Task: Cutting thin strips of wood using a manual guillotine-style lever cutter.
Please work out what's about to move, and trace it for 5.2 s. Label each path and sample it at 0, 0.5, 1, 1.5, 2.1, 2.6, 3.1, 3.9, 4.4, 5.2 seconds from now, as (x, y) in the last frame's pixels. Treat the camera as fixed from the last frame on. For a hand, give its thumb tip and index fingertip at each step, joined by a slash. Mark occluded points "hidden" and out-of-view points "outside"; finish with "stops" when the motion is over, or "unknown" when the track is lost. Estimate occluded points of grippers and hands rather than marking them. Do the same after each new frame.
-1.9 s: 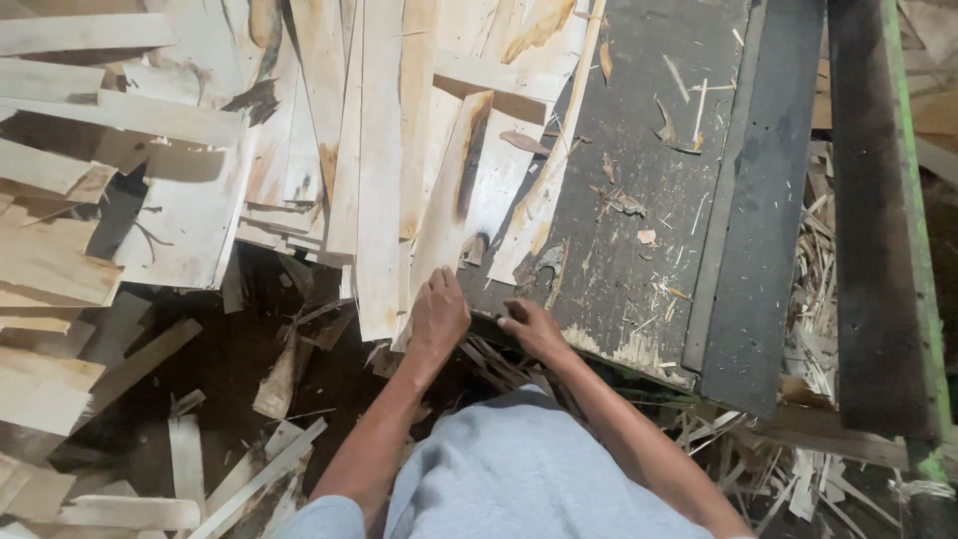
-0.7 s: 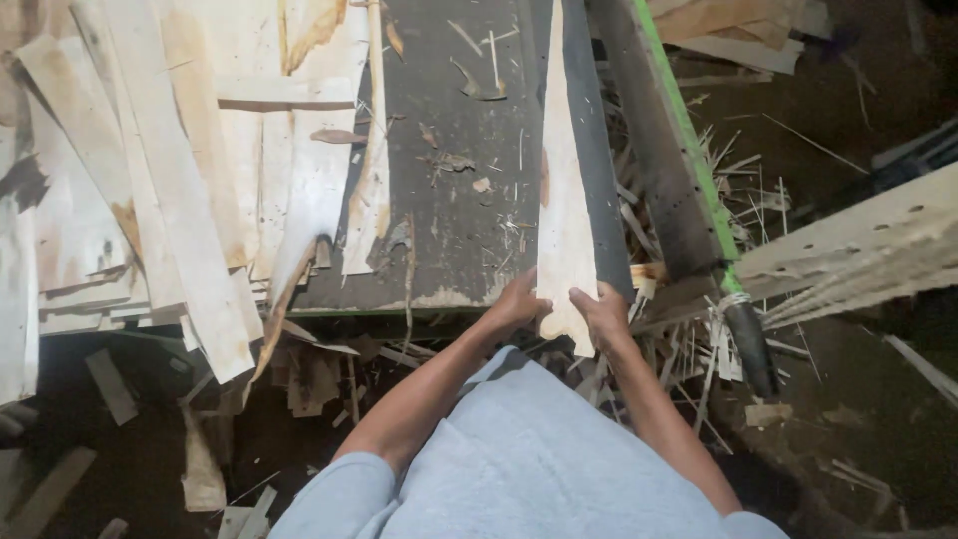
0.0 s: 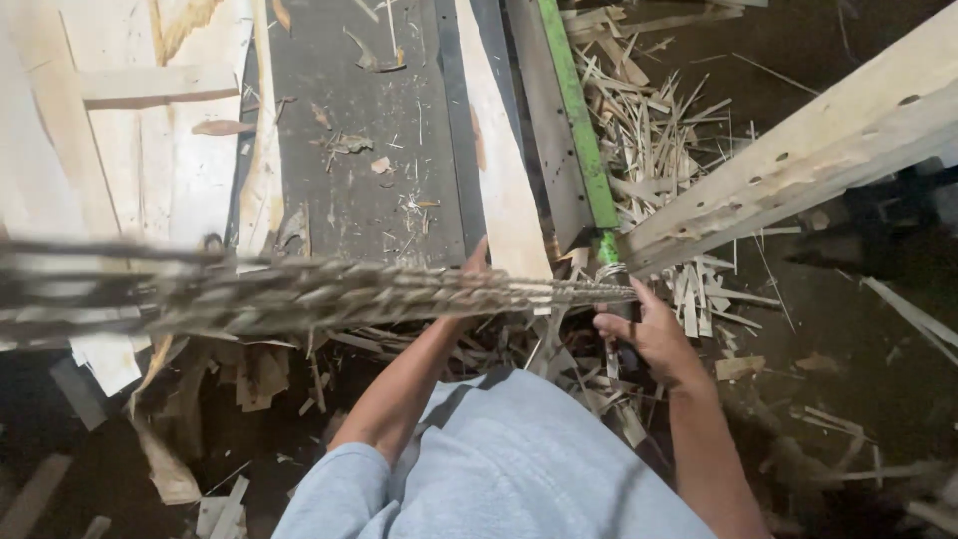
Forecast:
tapered veneer strip with brown edge: (501, 165) (507, 144) (520, 177) (498, 178) (406, 180) (352, 227) (364, 214) (375, 204) (370, 249) (441, 208)
green cutter lever with blade: (576, 120) (578, 138) (577, 148) (573, 148) (583, 157) (577, 165) (576, 168) (573, 158) (590, 156) (606, 157)
left hand: (504, 271)/(497, 239) (553, 264)/(526, 241) (524, 305)/(500, 302) (492, 294)/(476, 282) (376, 285)/(366, 279) (281, 375)/(281, 366) (374, 280)/(326, 241) (357, 243)/(335, 243) (339, 265)/(327, 256) (424, 200)/(418, 191)
right hand: (608, 313)/(610, 283) (603, 320)/(609, 285) (592, 323)/(607, 283) (586, 324)/(600, 280) (599, 329)/(619, 280) (595, 323)/(611, 277) (589, 327)/(613, 281) (591, 324)/(616, 274) (605, 323)/(628, 273) (619, 312)/(646, 256)

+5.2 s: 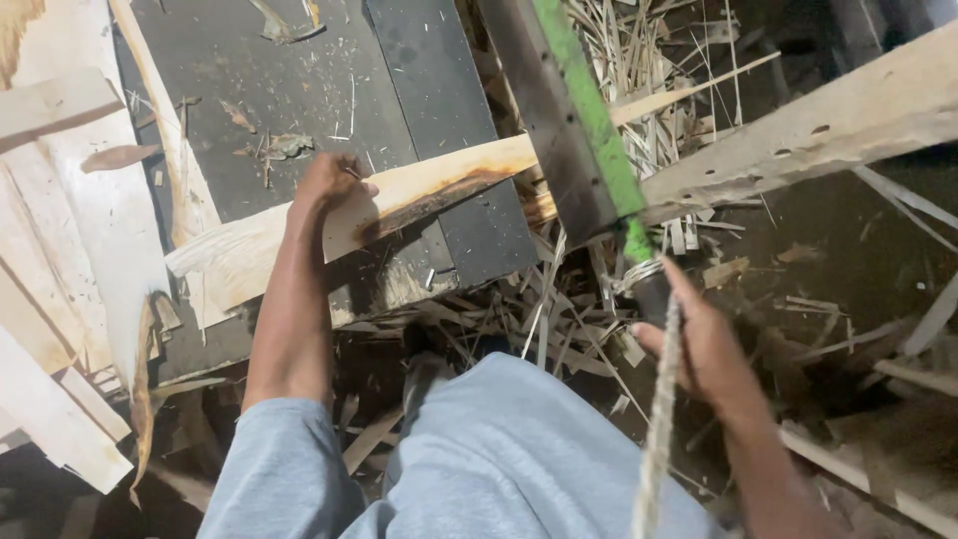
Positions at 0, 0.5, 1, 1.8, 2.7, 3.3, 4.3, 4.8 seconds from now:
tapered veneer strip with brown edge: (397, 198) (380, 222) (403, 183) (435, 140) (470, 127) (476, 135) (441, 131) (441, 127)
green cutter lever with blade: (591, 112) (551, 115) (560, 112) (559, 114) (551, 134) (559, 140) (558, 127) (556, 126)
left hand: (373, 192)/(363, 180) (367, 213)/(359, 212) (387, 169)/(383, 167) (468, 235)/(428, 220) (481, 210)/(453, 169) (481, 208)/(455, 171) (471, 233)/(432, 198) (470, 220)/(443, 207)
right hand: (630, 331)/(655, 257) (590, 338)/(607, 295) (599, 337)/(607, 297) (595, 339)/(612, 296) (594, 345)/(606, 298) (606, 347)/(619, 298) (599, 341)/(607, 311) (602, 342)/(608, 315)

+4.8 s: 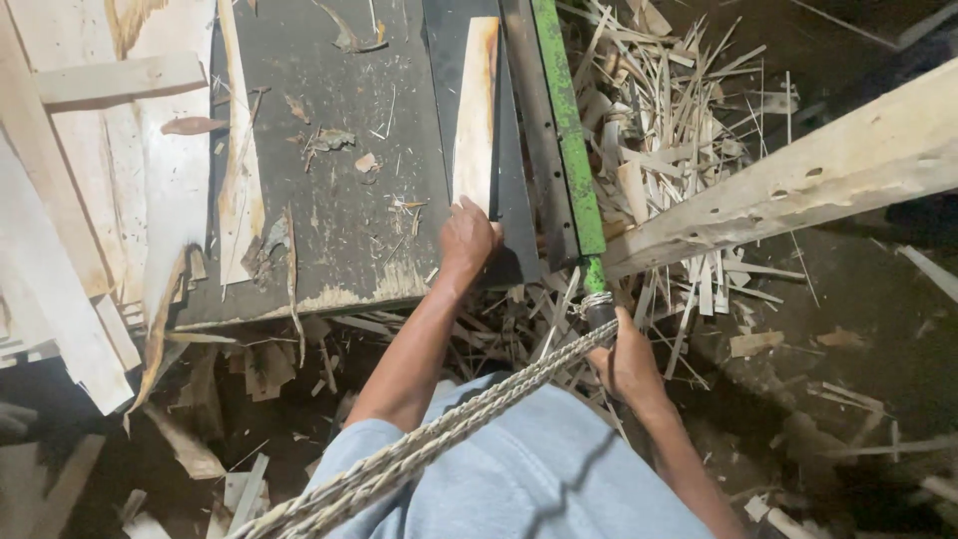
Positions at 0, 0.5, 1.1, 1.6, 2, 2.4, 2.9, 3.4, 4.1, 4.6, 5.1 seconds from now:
tapered veneer strip with brown edge: (474, 135) (484, 145) (496, 139) (496, 144) (500, 143) (494, 138) (502, 148) (498, 156) (492, 158) (487, 230) (431, 221)
green cutter lever with blade: (569, 135) (573, 128) (540, 144) (526, 162) (528, 164) (528, 157) (535, 165) (532, 175) (553, 156) (564, 189) (564, 189)
thin veneer sliver: hidden hidden hidden hidden hidden hidden hidden hidden (514, 174) (513, 247) (539, 293)
left hand: (489, 222)/(466, 207) (487, 222)/(464, 189) (498, 208)/(478, 172) (490, 190)/(479, 167) (489, 181)/(481, 164) (490, 188)/(479, 164) (492, 193)/(481, 167) (496, 198)/(479, 168) (494, 227)/(485, 209) (492, 322)/(488, 304) (479, 295)/(475, 285)
right hand: (590, 345)/(600, 321) (590, 344)/(601, 310) (570, 343)/(587, 307) (571, 342)/(585, 311) (573, 342)/(588, 310) (573, 341)/(589, 306) (567, 345)/(584, 310) (568, 347)/(583, 328) (574, 338)/(591, 315) (525, 326)/(524, 315) (537, 322)/(533, 319)

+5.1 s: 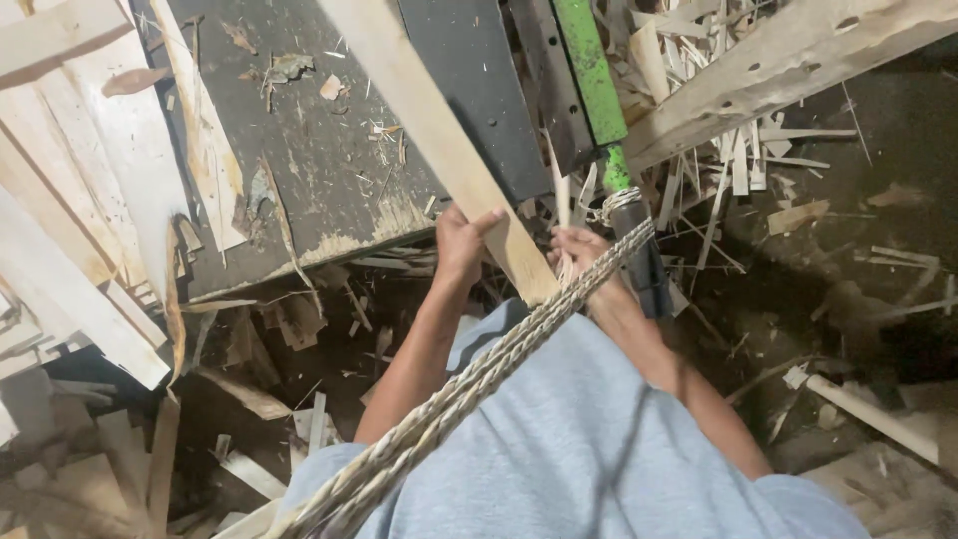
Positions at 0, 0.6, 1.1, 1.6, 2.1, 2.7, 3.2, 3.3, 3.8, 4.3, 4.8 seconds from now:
tapered veneer strip with brown edge: (434, 135) (398, 205) (375, 169) (394, 119) (372, 112) (327, 212) (276, 233) (264, 221) (46, 163) (23, 163) (9, 180)
green cutter lever with blade: (588, 67) (588, 67) (588, 67) outside (520, 31) outside outside outside hidden hidden hidden
thin veneer sliver: (561, 202) (669, 71) hidden hidden hidden hidden hidden hidden hidden hidden hidden
long pale veneer strip: (67, 299) (67, 299) (67, 299) (67, 299) (67, 299) (67, 299) (67, 299) (67, 299) outside outside outside
left hand: (499, 210)/(493, 201) (412, 204)/(408, 200) (386, 159)/(383, 157) (404, 111)/(404, 112) (394, 108)/(394, 109) (346, 219)/(335, 211) (265, 261)/(258, 256) (202, 280)/(177, 269) (128, 270)/(104, 278) (103, 266)/(124, 270) (118, 281)/(154, 290)
right hand: (563, 233)/(558, 231) (625, 170)/(612, 170) (637, 93)/(617, 108) (616, 276)/(657, 179) (581, 247)/(590, 226) (635, 224)/(572, 216) (382, 303)/(378, 285) (349, 301)/(346, 282) (136, 229)/(146, 208) (98, 249)/(118, 218) (105, 275)/(104, 227)

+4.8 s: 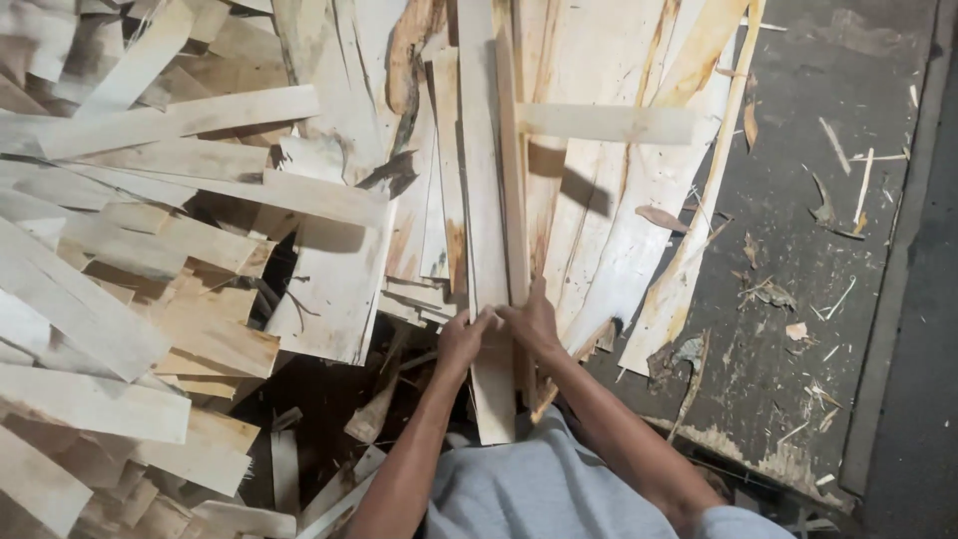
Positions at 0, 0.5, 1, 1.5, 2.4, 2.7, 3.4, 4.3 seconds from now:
tapered veneer strip with brown edge: (513, 195) (490, 227) (471, 227) (486, 228) (525, 231) (518, 239) hidden hidden
long pale veneer strip: (484, 225) (509, 59) (490, 56) (493, 65) (494, 101) (500, 97) (509, 109) (169, 174)
short pale veneer piece: (606, 124) (606, 124) (579, 133) (537, 219) (540, 204) (535, 215) (537, 198) hidden
veneer strip with brown-stained end: (448, 165) (448, 165) (448, 165) (448, 165) (471, 148) (469, 155) (512, 179) (367, 204)
left hand: (488, 303)/(484, 319) (488, 312)/(454, 293) (467, 317)/(468, 311) (487, 306)/(489, 296) (482, 239)/(465, 238) (481, 234)/(475, 222) (508, 248)/(496, 234) (354, 270)/(313, 239)
right hand: (500, 301)/(531, 272) (599, 232)/(615, 205) (621, 163)/(620, 162) (519, 239)/(553, 215) (537, 249)/(540, 230) (532, 258)/(543, 237) (523, 265)/(545, 240) (414, 298)/(417, 242)

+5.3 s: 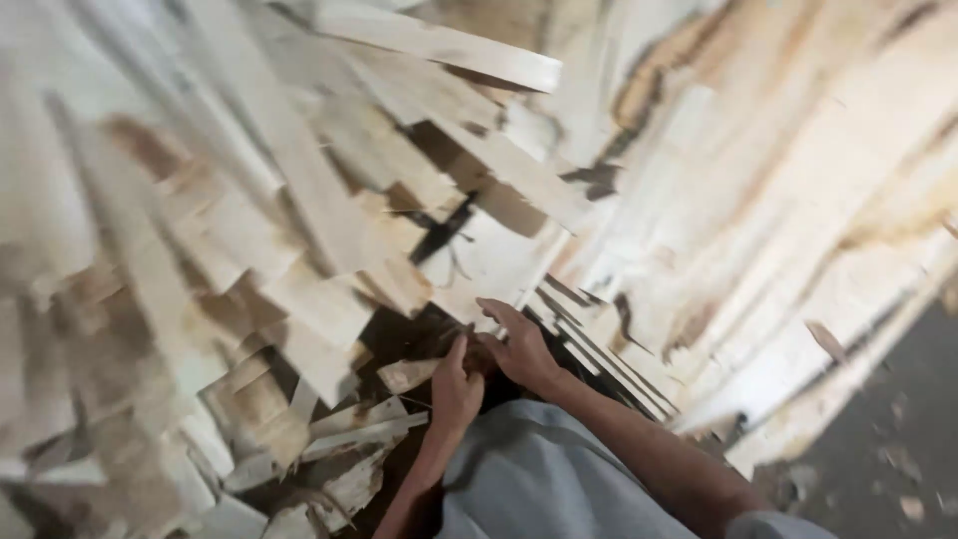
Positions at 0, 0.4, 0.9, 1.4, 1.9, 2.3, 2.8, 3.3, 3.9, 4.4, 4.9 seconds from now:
narrow white veneer strip: (651, 187) (651, 187) (687, 204) (630, 153) (305, 204) (316, 167) stops
wide veneer sheet with dark knot: (506, 247) (506, 247) (506, 247) (506, 247) (506, 247) (506, 247) (506, 247) (512, 243) (635, 289) (674, 323) (689, 295)
left hand: (474, 364)/(464, 330) (551, 365)/(545, 338) (620, 314)/(616, 273) (541, 287)/(539, 270) (369, 271)/(377, 264) (531, 342)/(527, 322) (562, 345)/(557, 325) (517, 320)/(513, 293) (602, 383)/(585, 344) (605, 310)/(601, 286) (650, 273)/(636, 232)
right hand: (483, 334)/(485, 299) (588, 379)/(605, 351) (618, 360)/(629, 339) (598, 349)/(597, 334) (484, 378)/(474, 357) (588, 366)/(595, 344) (649, 359)/(680, 341) (547, 313)/(552, 300) (645, 363)/(641, 358) (683, 397)/(726, 388) (640, 211)/(679, 190)

